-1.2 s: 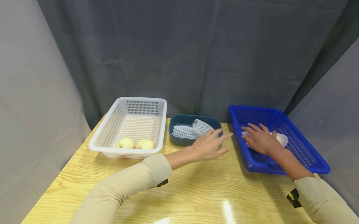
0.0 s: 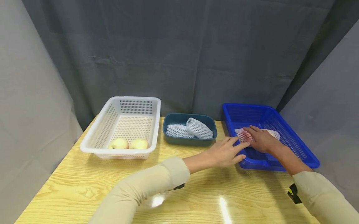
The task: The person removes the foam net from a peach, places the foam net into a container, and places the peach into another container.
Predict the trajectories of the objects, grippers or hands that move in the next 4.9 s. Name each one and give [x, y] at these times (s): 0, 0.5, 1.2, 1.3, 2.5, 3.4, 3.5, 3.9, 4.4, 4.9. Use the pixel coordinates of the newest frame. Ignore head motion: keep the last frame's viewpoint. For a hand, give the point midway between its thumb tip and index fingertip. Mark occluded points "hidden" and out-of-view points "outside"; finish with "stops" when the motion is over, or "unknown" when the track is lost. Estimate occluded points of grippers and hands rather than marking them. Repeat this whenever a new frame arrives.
red peach: [247, 136] [247, 136] [247, 136] [247, 136] [249, 140] [251, 138] [251, 136] [253, 132] [256, 128] [252, 125]
white foam net: [244, 136] [244, 136] [244, 136] [244, 136] [246, 138] [248, 136] [248, 135] [251, 130] [254, 127] [250, 124]
left hand: [251, 149] [256, 153] [258, 158] stops
right hand: [248, 135] [249, 139] [249, 136] [249, 136] [250, 139] [251, 137] [251, 136] [256, 132] [258, 128] [255, 125]

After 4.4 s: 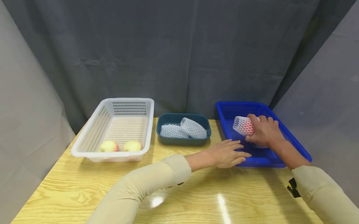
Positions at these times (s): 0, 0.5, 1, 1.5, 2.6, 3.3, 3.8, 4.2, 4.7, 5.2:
red peach: [247, 126] [244, 123] [238, 122] [232, 122] [213, 127] [204, 134] [199, 142] [195, 147] [193, 152] [191, 154]
white foam net: [244, 126] [241, 123] [234, 121] [228, 122] [210, 126] [201, 134] [196, 142] [193, 146] [190, 152] [188, 154]
left hand: [251, 156] [243, 143] [226, 134] [215, 129] [194, 127] [189, 133] [188, 139] [186, 141] [184, 146] [183, 148]
right hand: [250, 126] [247, 123] [241, 121] [233, 121] [216, 126] [207, 133] [203, 140] [199, 144] [197, 149] [194, 151]

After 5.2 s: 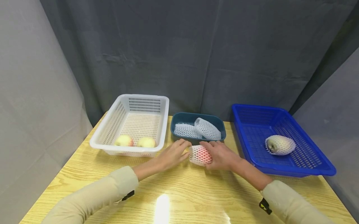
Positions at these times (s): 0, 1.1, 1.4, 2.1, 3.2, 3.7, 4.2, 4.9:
left hand: [196, 149] [194, 150] [194, 149] [195, 147] [187, 149] [183, 151] [183, 150] [192, 148]
right hand: [207, 153] [208, 152] [209, 151] [210, 150] [221, 152] [226, 156] [224, 156] [213, 153]

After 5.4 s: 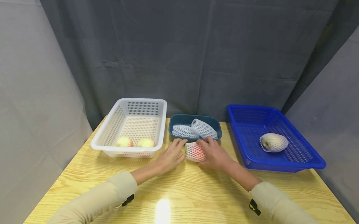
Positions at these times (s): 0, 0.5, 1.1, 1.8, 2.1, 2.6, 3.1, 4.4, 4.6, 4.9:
red peach: [200, 152] [200, 151] [199, 146] [198, 146] [196, 147] [195, 145] [193, 142] [176, 132] [172, 130] [166, 127]
white foam net: [197, 152] [197, 151] [197, 146] [198, 146] [198, 147] [197, 146] [197, 143] [199, 133] [198, 131] [197, 130]
left hand: [191, 146] [191, 141] [191, 141] [198, 144] [199, 146] [200, 144] [198, 143] [180, 130] [176, 129] [171, 126]
right hand: [203, 152] [205, 151] [206, 146] [204, 146] [202, 147] [202, 147] [203, 143] [209, 128] [208, 126] [207, 124]

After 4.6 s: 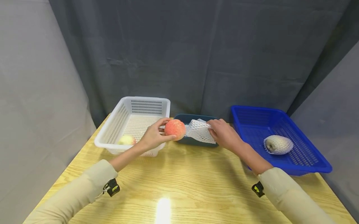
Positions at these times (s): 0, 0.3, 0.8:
red peach: [175, 129] [169, 127] [161, 125]
left hand: [180, 128] [174, 126] [167, 124]

